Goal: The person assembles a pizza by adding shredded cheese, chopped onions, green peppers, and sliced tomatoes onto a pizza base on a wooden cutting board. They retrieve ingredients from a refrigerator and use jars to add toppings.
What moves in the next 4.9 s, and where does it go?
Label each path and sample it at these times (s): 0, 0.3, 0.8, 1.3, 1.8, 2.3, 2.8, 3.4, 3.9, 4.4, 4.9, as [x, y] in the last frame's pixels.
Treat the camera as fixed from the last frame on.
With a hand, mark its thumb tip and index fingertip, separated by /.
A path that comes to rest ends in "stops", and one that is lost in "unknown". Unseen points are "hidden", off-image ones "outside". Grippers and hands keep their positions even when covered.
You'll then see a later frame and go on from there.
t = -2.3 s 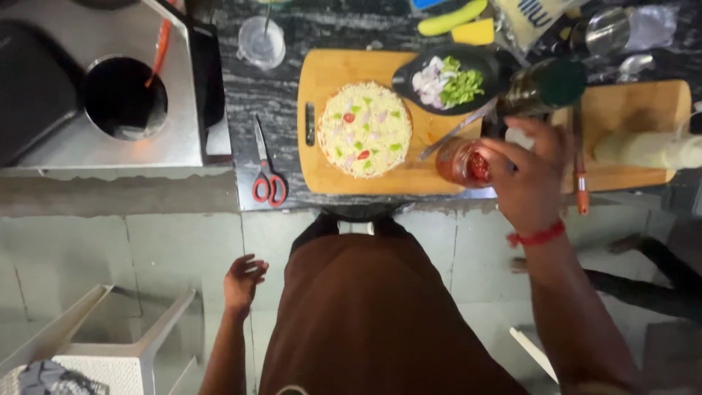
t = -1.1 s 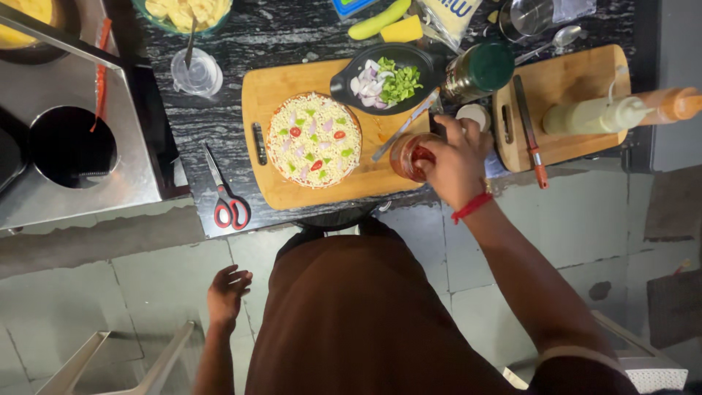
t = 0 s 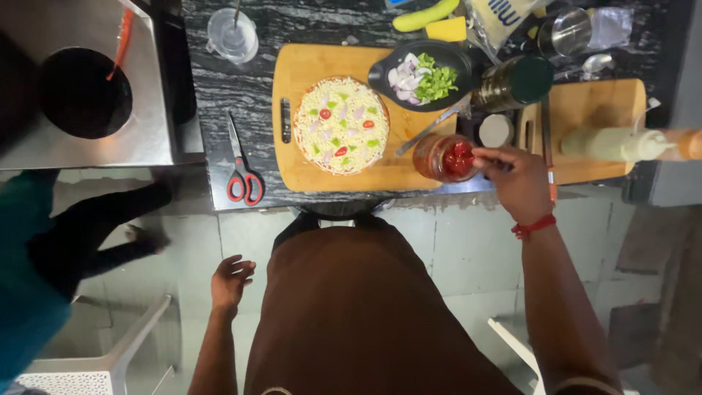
red pepper strip: [471, 157] [480, 162] [389, 124] [378, 134] [379, 155] [462, 175] [465, 174] [405, 158] [358, 145] [349, 149] [351, 145]
left hand: [257, 259]/[244, 251] [255, 260]/[242, 251] [247, 263]/[236, 256] [298, 202]/[296, 188] [360, 167]/[364, 150] [450, 185]/[455, 176] [470, 186]/[474, 174] [396, 154]/[400, 157] [342, 148]/[345, 149] stops
right hand: [475, 164]/[477, 152] [489, 165]/[497, 146] [396, 127]/[398, 116] [377, 137]/[381, 124] [393, 154]/[384, 142] [475, 187]/[475, 169] [472, 183]/[477, 173] [417, 160]/[420, 152] [371, 151]/[364, 144] [355, 155]/[354, 144] [345, 146]/[356, 140]

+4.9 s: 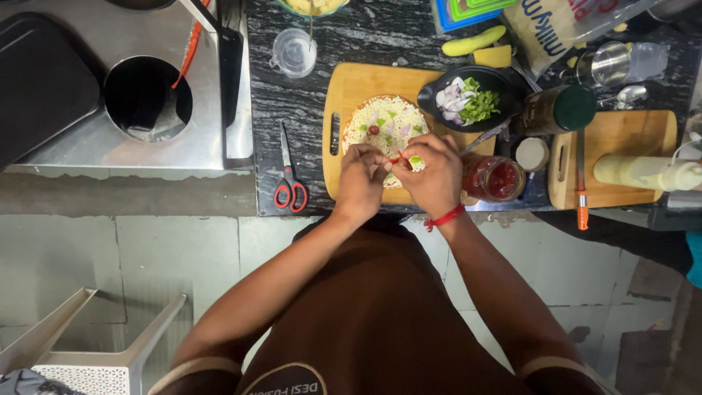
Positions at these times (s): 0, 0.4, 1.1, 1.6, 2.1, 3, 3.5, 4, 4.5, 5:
short red pepper piece: hidden hidden [361, 139] [375, 125] [388, 111] stops
small red pepper slice: hidden hidden hidden hidden hidden hidden [517, 176] [386, 167] [368, 159] [363, 157]
left hand: [388, 167]/[386, 164] [393, 169]/[393, 161] [361, 146]/[355, 140] [385, 103]/[374, 90] [373, 101]/[373, 88] [322, 216]/[308, 203] [292, 237]/[277, 224] [279, 256]/[263, 244] [266, 266]/[246, 253] [412, 243]/[399, 208]
right hand: [393, 162]/[406, 157] [401, 157]/[408, 148] [409, 154]/[404, 151] [485, 201]/[496, 186] [567, 196]/[577, 195] [490, 192]/[491, 181] [522, 189]/[529, 178] [386, 174]/[395, 167] [374, 162]/[370, 158] [527, 173]/[565, 140]

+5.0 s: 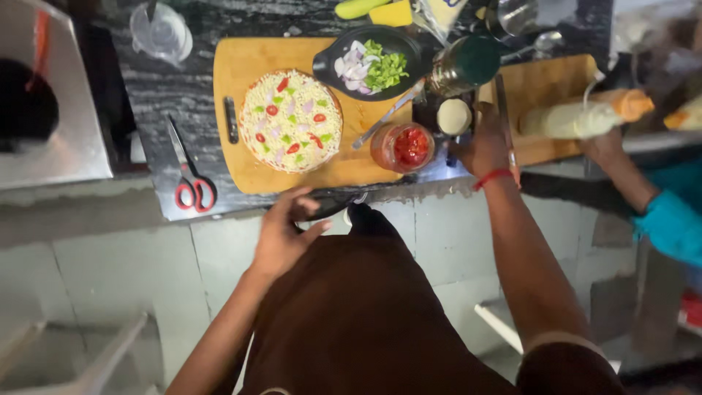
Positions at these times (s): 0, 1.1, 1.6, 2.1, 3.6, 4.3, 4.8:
glass jar of red peppers: [403, 147] [390, 158] [437, 162] [464, 112] [464, 85] stops
green lid of the red pepper jar: [454, 116] [400, 158] [445, 165] [474, 112] [490, 77] stops
glass jar of jalapeños: [458, 68] [458, 68] [458, 68] [483, 35] [407, 163] [407, 152] [408, 143]
green lid of the jalapeño jar: [477, 60] [477, 60] [477, 60] [512, 26] [423, 160] [459, 134] [454, 134]
left hand: [328, 225]/[308, 188] [413, 156]/[398, 109] [454, 186]/[431, 123] [476, 134]/[457, 81] [416, 173]/[404, 131] [395, 180]/[383, 147] [351, 202]/[326, 177]
right hand: [443, 134]/[472, 93] [371, 165]/[365, 132] [445, 92]/[504, 5] [472, 53]/[510, 1] [411, 191]/[407, 154] [478, 143]/[483, 131] [418, 146]/[419, 134]

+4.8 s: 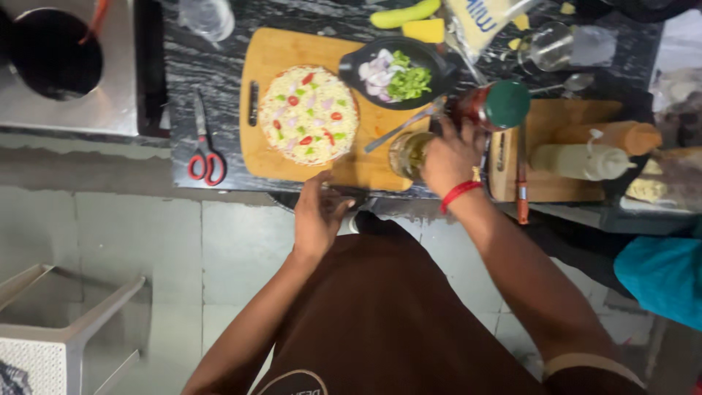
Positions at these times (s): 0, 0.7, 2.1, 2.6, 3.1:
jalapeño slice: hidden [433, 154] [363, 172] hidden hidden
orange-handled knife: [522, 176] [522, 176] [406, 222] [395, 205] [395, 203]
left hand: [350, 202]/[331, 174] [296, 222]/[275, 192] [353, 180]/[369, 166] [369, 168]/[383, 159] [366, 173]/[372, 171]
right hand: [426, 162]/[429, 151] [435, 158]/[446, 149] [425, 254]/[424, 247] [408, 225]/[412, 214] [407, 222]/[411, 211]

